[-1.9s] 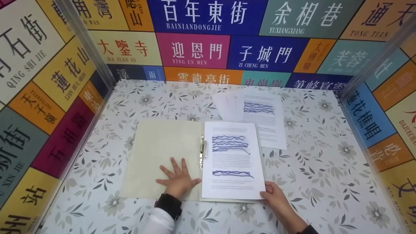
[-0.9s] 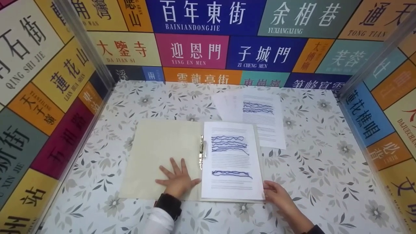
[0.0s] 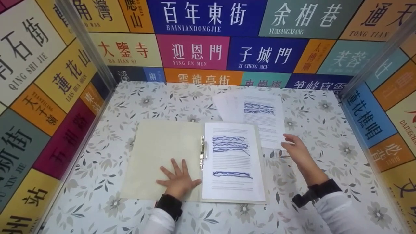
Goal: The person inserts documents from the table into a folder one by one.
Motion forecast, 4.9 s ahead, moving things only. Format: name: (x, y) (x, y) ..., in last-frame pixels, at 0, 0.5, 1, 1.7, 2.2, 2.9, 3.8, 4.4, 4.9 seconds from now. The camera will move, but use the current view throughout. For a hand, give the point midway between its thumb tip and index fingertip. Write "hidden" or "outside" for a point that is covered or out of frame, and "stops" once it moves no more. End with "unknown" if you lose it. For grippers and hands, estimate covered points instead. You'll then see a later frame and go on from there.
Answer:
right hand: (287, 136) (287, 126) (282, 134) (277, 140) (280, 141) (282, 140) (284, 139) (284, 137) (296, 136)

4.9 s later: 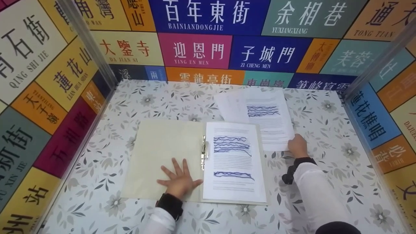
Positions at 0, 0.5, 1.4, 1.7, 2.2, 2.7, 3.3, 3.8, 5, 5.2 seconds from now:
printed sheet with one blue scribbled section: (268, 120) (277, 123) (296, 121) (303, 121) (286, 125) (254, 139) (236, 157) (234, 160) stops
right hand: (298, 136) (309, 137) unknown

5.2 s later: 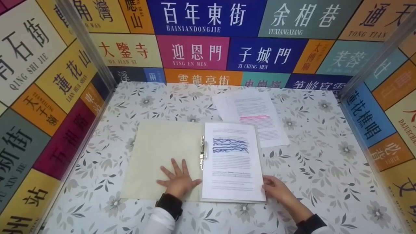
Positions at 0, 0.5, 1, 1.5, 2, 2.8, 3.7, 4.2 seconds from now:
right hand: (266, 178) (274, 167) (282, 139) (286, 130) (284, 134) (282, 138) (286, 137) (288, 137)

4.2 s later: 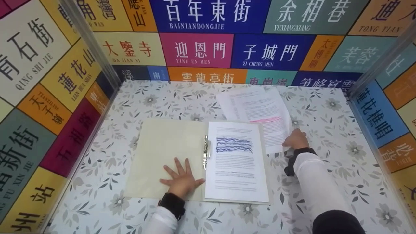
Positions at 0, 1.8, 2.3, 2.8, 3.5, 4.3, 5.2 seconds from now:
printed sheet with pink highlighting: (266, 121) (290, 116) (276, 120) (262, 125) (240, 155) (235, 159) (235, 159)
right hand: (293, 137) (329, 133) unknown

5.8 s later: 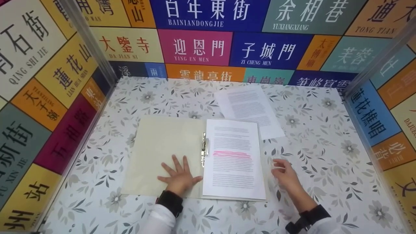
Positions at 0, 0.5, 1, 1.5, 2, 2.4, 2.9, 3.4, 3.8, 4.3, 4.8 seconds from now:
unmarked printed sheet: (252, 112) (252, 112) (252, 112) (252, 112) (251, 113) (251, 114) (255, 115) (255, 116) (254, 116) (258, 116) (265, 118)
right hand: (277, 162) (289, 125) (288, 117) (283, 126) (280, 128) (279, 130) (283, 133) (284, 132) (284, 131) (289, 132) (298, 134)

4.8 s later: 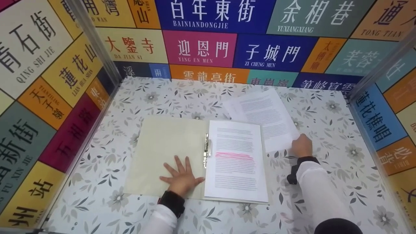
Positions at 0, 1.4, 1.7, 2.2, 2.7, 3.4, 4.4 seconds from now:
unmarked printed sheet: (268, 120) hidden (290, 111) (263, 129) (241, 151) (237, 158) (236, 159)
unmarked printed sheet: (236, 109) (258, 116) stops

